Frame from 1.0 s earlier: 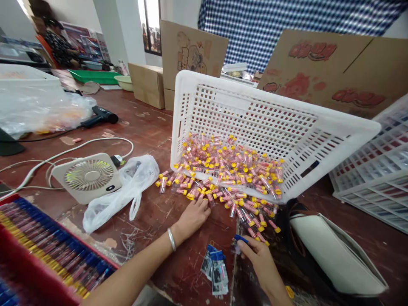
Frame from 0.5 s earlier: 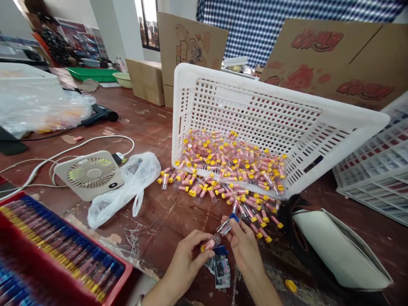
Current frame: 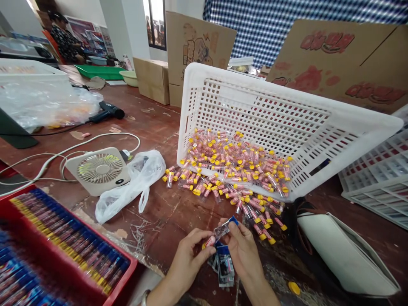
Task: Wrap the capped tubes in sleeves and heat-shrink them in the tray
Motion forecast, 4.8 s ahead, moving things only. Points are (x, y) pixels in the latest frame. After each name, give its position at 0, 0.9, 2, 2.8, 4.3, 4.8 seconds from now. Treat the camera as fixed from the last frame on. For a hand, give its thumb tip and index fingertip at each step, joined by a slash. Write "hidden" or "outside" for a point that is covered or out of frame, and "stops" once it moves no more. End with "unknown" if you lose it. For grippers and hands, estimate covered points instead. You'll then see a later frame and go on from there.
pink tube with yellow cap: (210, 242) (201, 235) (189, 247) (177, 245) outside outside
clear sleeve with blue end: (226, 227) (207, 226) (196, 240) (184, 237) outside outside
left hand: (218, 246)/(218, 239) (201, 242)/(202, 229) (188, 248)/(188, 248) (177, 247)/(178, 244) outside outside
right hand: (231, 223)/(228, 221) (206, 228)/(202, 222) (191, 245)/(192, 235) (178, 242)/(182, 234) unknown

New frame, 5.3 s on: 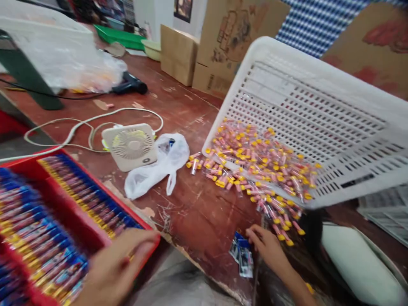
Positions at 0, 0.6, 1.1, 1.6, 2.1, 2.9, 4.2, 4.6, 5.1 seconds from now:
pink tube with yellow cap: hidden hidden hidden hidden (235, 211) (242, 229) (232, 222) (234, 236) (230, 230)
clear sleeve with blue end: hidden (247, 249) (250, 246) (268, 239) (264, 230) (258, 213) (250, 219) stops
left hand: (138, 247)/(147, 235) (244, 279)/(252, 259) (247, 275)/(253, 258) (233, 182)/(231, 180) (241, 206)/(234, 202) (247, 239)/(241, 224) (236, 224)/(237, 219) (241, 244)/(235, 236) (236, 237)/(230, 229)
right hand: (247, 229)/(250, 240) (251, 245)/(256, 256) (256, 244)/(262, 261) (271, 234)/(261, 235) unknown

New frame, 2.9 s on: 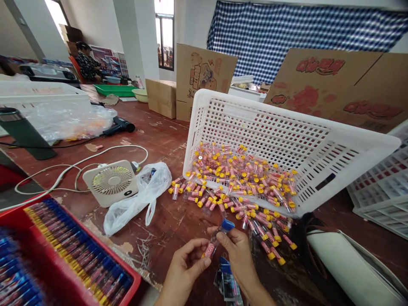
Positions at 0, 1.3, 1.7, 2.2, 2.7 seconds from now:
pink tube with yellow cap: (210, 250) (194, 243) (202, 259) (198, 253) (197, 254)
clear sleeve with blue end: (223, 230) (218, 238) (218, 235) (215, 235) (210, 237)
left hand: (212, 260)/(212, 245) (195, 245)/(201, 240) (206, 266)/(205, 259) (200, 259)/(200, 253) (201, 262)/(198, 249)
right hand: (217, 231)/(214, 228) (220, 233)/(217, 232) (223, 226)/(221, 230) (222, 227)/(218, 231) (206, 240)/(203, 235)

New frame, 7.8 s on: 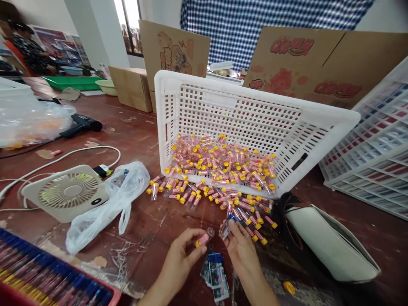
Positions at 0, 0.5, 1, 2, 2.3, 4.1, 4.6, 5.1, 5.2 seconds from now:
pink tube with yellow cap: (204, 239) (200, 253) (197, 253) (194, 252) (189, 247) outside outside hidden hidden
clear sleeve with blue end: (228, 226) (217, 231) (215, 232) (207, 232) (198, 235) outside outside hidden hidden
left hand: (207, 245)/(208, 235) (205, 260)/(205, 249) (203, 260)/(202, 248) (197, 260)/(191, 243) (193, 259)/(189, 240) outside outside (85, 298)/(100, 277) outside/(176, 294)
right hand: (230, 221)/(230, 222) (221, 226)/(221, 225) (220, 227)/(219, 227) (201, 238)/(199, 231) (190, 246)/(190, 237) unknown

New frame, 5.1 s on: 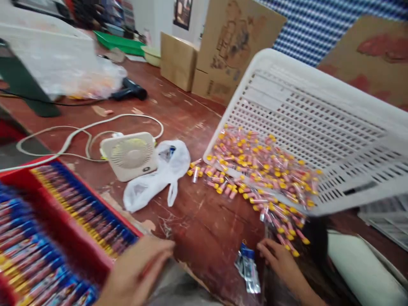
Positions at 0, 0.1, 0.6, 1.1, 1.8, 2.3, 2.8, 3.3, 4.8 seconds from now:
pink tube with yellow cap: hidden hidden hidden hidden (240, 207) (245, 243) (243, 247) (237, 240) (237, 238)
clear sleeve with blue end: hidden hidden (242, 243) (254, 230) (270, 225) (261, 225) (256, 227) (253, 226) (243, 231)
left hand: (155, 255)/(165, 241) (220, 287)/(231, 278) (237, 265)/(244, 249) (235, 245)/(238, 237) (244, 211)/(240, 204) (256, 254)/(246, 240) (251, 255)/(243, 244) (237, 246)/(241, 238) (242, 252)/(235, 235)
right hand: (259, 244)/(261, 255) (259, 247)/(263, 260) (243, 242)/(248, 248) (255, 229)/(254, 237) (274, 222)/(265, 223) (267, 222)/(260, 223) (255, 228)/(251, 230) (257, 229)/(250, 225) (242, 234)/(233, 226)

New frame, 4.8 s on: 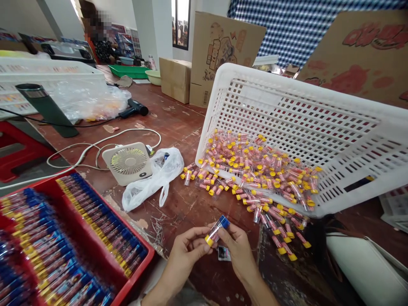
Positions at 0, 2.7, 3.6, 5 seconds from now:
clear sleeve with blue end: hidden hidden (224, 238) (242, 222)
left hand: (214, 245)/(213, 231) (93, 237)/(99, 225) (218, 262)/(233, 255) (221, 227)/(219, 219)
right hand: (218, 229)/(212, 223) (232, 224)/(234, 228) (228, 235)/(229, 237) (251, 217)/(247, 220)

